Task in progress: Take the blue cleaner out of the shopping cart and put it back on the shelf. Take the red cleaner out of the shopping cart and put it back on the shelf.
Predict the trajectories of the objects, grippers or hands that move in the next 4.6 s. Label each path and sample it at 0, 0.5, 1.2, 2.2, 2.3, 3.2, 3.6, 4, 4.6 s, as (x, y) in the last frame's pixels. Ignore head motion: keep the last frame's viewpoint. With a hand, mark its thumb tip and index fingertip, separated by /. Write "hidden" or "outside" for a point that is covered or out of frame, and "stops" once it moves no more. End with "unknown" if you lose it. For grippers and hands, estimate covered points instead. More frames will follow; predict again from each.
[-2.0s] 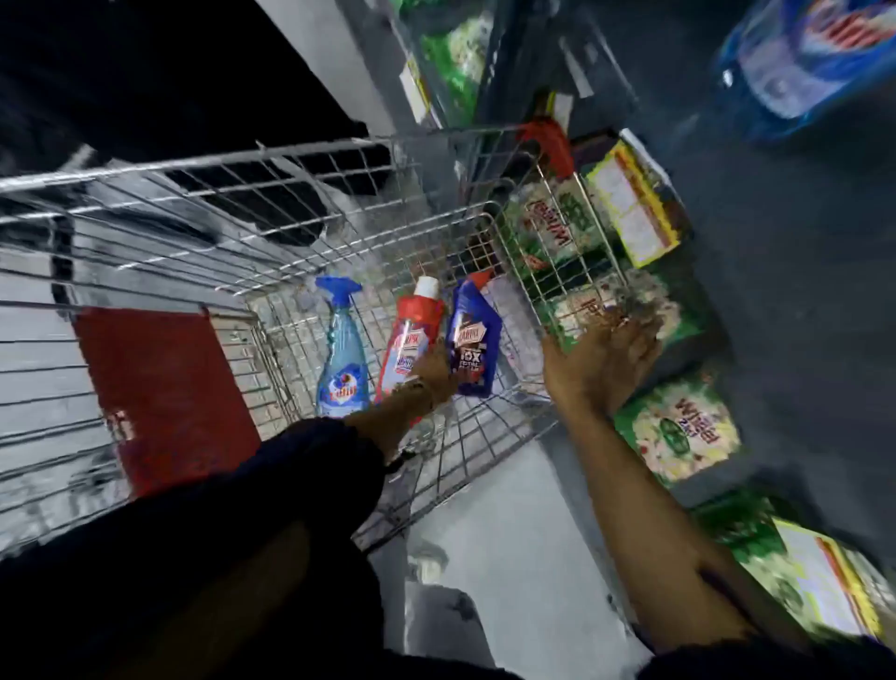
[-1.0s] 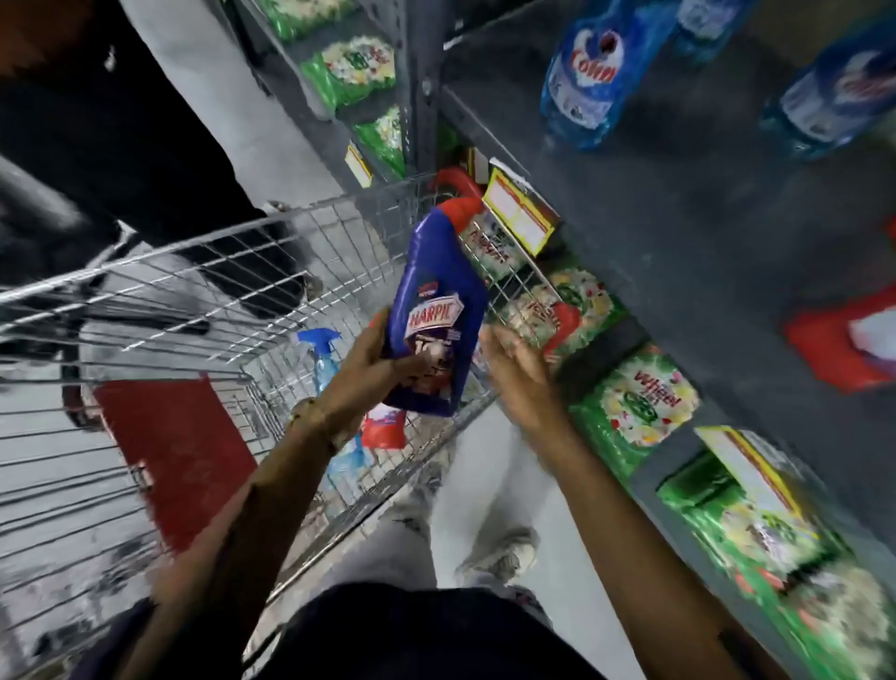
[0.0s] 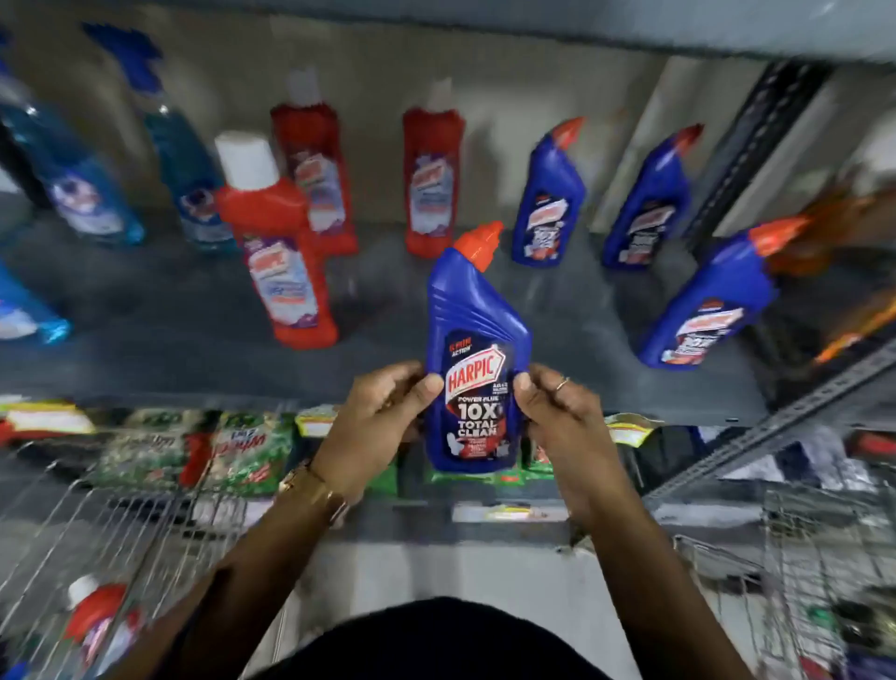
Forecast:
blue Harpic toilet cleaner bottle: (476, 358) (565, 294) (574, 295) hidden hidden hidden hidden (589, 302) (589, 302)
red Harpic bathroom cleaner bottle: (102, 621) (102, 621) (102, 621) (102, 621) (102, 621) (83, 629) outside (223, 478) (408, 356)
left hand: (440, 380)/(453, 377) (545, 311)/(548, 303) (564, 309)/(564, 299) (76, 608)/(77, 620) (84, 658)/(76, 668) (119, 630)/(98, 647) (4, 572)/outside (200, 517)/(216, 495) (373, 389)/(388, 366)
right hand: (513, 381)/(495, 372) (605, 312)/(599, 290) (612, 315)/(608, 294) (103, 537)/(136, 506) (77, 540)/(115, 503) (97, 541)/(125, 525) (52, 519)/(26, 534) (267, 480)/(253, 493) (440, 383)/(416, 384)

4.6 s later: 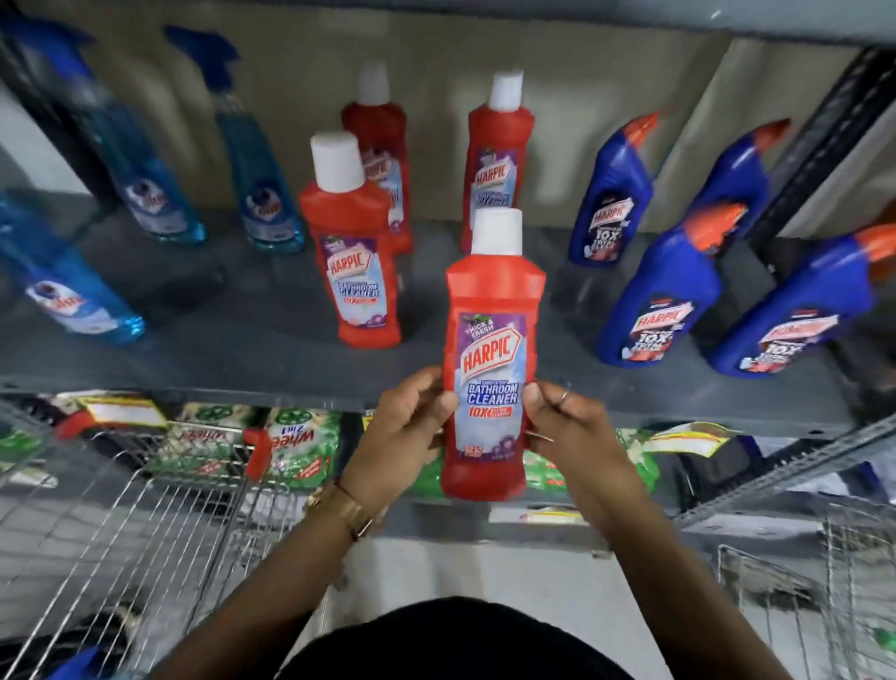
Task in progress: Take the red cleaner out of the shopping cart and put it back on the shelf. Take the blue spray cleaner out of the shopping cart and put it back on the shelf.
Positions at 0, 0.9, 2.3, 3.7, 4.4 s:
red Harpic bathroom cleaner bottle: (491, 362) (510, 265) hidden hidden (546, 288)
blue Colin spray bottle: (77, 666) (77, 666) (77, 666) (2, 616) (165, 448)
left hand: (456, 395)/(470, 372) (504, 293)/(502, 268) outside (33, 667)/(17, 653) (148, 518)/(174, 487)
right hand: (523, 391)/(498, 391) (540, 300)/(530, 285) (117, 627)/(147, 628) (70, 605)/(83, 590) (235, 470)/(210, 482)

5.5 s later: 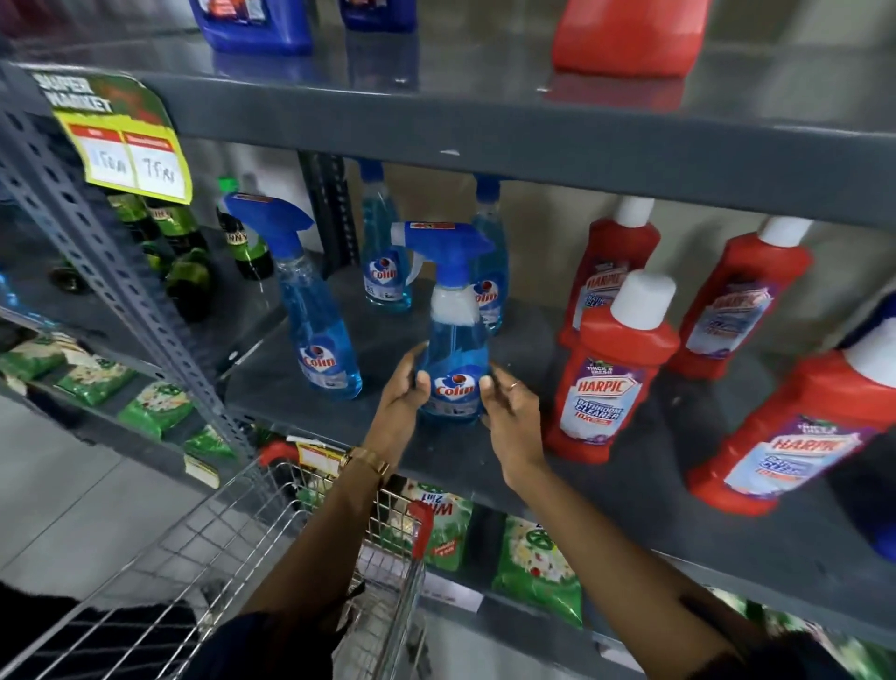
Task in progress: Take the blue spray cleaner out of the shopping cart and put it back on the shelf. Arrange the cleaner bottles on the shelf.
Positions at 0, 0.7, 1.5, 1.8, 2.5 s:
blue Harpic toilet cleaner bottle: (879, 502) (879, 502) (879, 502) (879, 502) outside
red Harpic bathroom cleaner bottle: (798, 428) (798, 428) (784, 419) stops
blue Colin spray bottle: (455, 329) (453, 333) (455, 333) (454, 333) (482, 341)
left hand: (438, 365)/(436, 345) (498, 409)/(413, 362) (492, 410)/(420, 355) (496, 410)/(411, 358) (671, 482)/(566, 418)
right hand: (480, 377)/(479, 364) (677, 471)/(828, 491) (687, 467)/(774, 469) (686, 476)/(797, 466) (876, 528)/outside

